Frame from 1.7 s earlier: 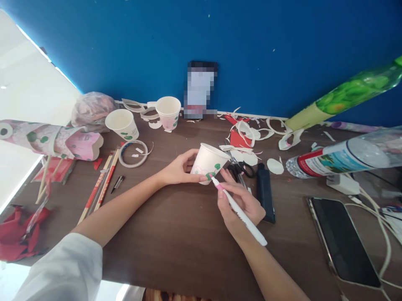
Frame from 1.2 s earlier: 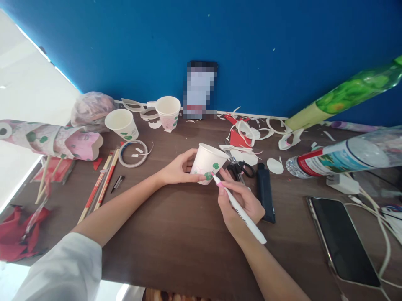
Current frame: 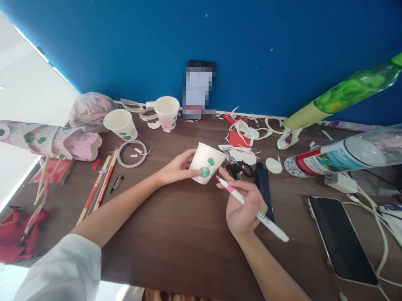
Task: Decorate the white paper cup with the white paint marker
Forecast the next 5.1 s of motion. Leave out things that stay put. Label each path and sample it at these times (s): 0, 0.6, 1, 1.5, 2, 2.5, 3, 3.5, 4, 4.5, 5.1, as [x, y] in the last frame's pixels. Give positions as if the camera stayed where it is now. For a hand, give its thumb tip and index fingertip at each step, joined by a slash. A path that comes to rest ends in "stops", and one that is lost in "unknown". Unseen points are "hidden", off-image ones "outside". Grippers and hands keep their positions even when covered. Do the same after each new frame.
white paint marker with pink band: [253, 209] [240, 212] [240, 211] [239, 209] [241, 210] [243, 212] [242, 209] [239, 208] [241, 209] [246, 211] [242, 210]
left hand: [203, 174]/[205, 155] [203, 178]/[207, 160] [205, 181]/[208, 157] [205, 184]/[206, 157] [205, 182]/[207, 156] [205, 180]/[207, 158] [203, 171]/[207, 161] [204, 174]/[207, 164] [204, 174]/[207, 165] [202, 171]/[207, 160] [201, 170]/[204, 155]
right hand: [248, 193]/[228, 184] [220, 189]/[221, 185] [216, 189]/[218, 185] [216, 188]/[218, 182] [218, 189]/[218, 184] [220, 189]/[221, 186] [219, 186]/[223, 181] [217, 186]/[218, 181] [219, 187]/[220, 183] [230, 187]/[225, 184] [222, 187]/[225, 184]

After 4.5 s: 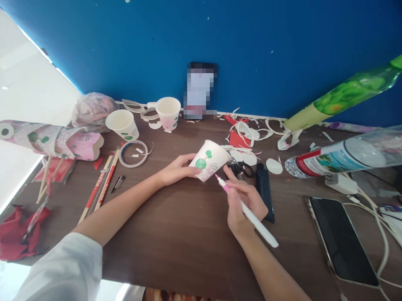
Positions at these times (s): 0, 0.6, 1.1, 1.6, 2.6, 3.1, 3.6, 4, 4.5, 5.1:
white paint marker with pink band: [247, 211] [243, 210] [237, 209] [237, 206] [242, 209] [245, 211] [242, 208] [242, 209] [240, 210] [244, 205]
left hand: [203, 171]/[208, 160] [203, 170]/[205, 156] [207, 178]/[207, 155] [207, 178]/[208, 155] [205, 172]/[201, 155] [205, 166]/[204, 162] [205, 168]/[204, 162] [204, 168]/[204, 163] [204, 167]/[204, 162] [199, 159]/[203, 158]
right hand: [231, 187]/[226, 184] [223, 187]/[226, 184] [216, 186]/[217, 184] [217, 185]/[217, 181] [221, 186]/[223, 183] [222, 187]/[223, 184] [219, 185]/[221, 182] [220, 184]/[222, 184] [220, 185]/[220, 186] [231, 183]/[228, 177]

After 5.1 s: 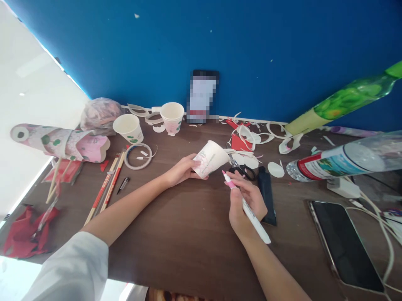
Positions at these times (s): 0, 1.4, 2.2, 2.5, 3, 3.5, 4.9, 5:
white paper cup with green leaf print: [210, 159] [207, 154] [202, 154] stops
white paint marker with pink band: [246, 207] [224, 166] [254, 174] [246, 170] [241, 167] stops
left hand: [202, 162]/[205, 161] [202, 152]/[201, 143] [198, 146]/[191, 138] [200, 148]/[191, 138] [200, 151]/[191, 139] [198, 147]/[192, 138] stops
right hand: [233, 186]/[230, 180] [198, 168]/[224, 140] [230, 157]/[229, 154] [224, 148]/[221, 165] [219, 151]/[219, 170] [216, 152]/[222, 158] [218, 152]/[220, 169] [218, 152]/[220, 169]

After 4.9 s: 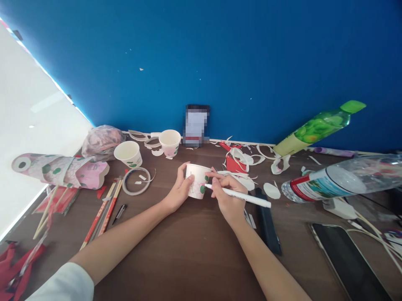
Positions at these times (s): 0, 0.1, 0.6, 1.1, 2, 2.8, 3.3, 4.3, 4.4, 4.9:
left hand: [193, 173]/[189, 164] [193, 173]/[190, 164] [193, 172]/[190, 164] [192, 172]/[197, 169] [194, 173]/[198, 168] [195, 172]/[197, 170] stops
right hand: [213, 178]/[217, 195] [214, 178]/[217, 195] [213, 178]/[220, 197] [214, 180]/[220, 182] [209, 180]/[214, 198] [210, 179]/[216, 196] [210, 181]/[216, 197] [206, 185]/[219, 199] stops

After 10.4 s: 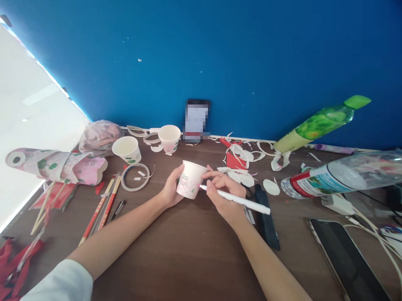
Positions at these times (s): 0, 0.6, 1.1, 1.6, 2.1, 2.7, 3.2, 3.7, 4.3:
white paint marker with pink band: [235, 199] [235, 197] [237, 197] [237, 197] [244, 193] [237, 197] [232, 198] stops
right hand: [207, 181]/[216, 197] [208, 179]/[215, 194] [210, 179]/[214, 192] [209, 179]/[216, 194] [234, 175]/[221, 189] [208, 180]/[220, 193] [205, 182]/[211, 195] [206, 181]/[212, 195] [208, 182]/[216, 198]

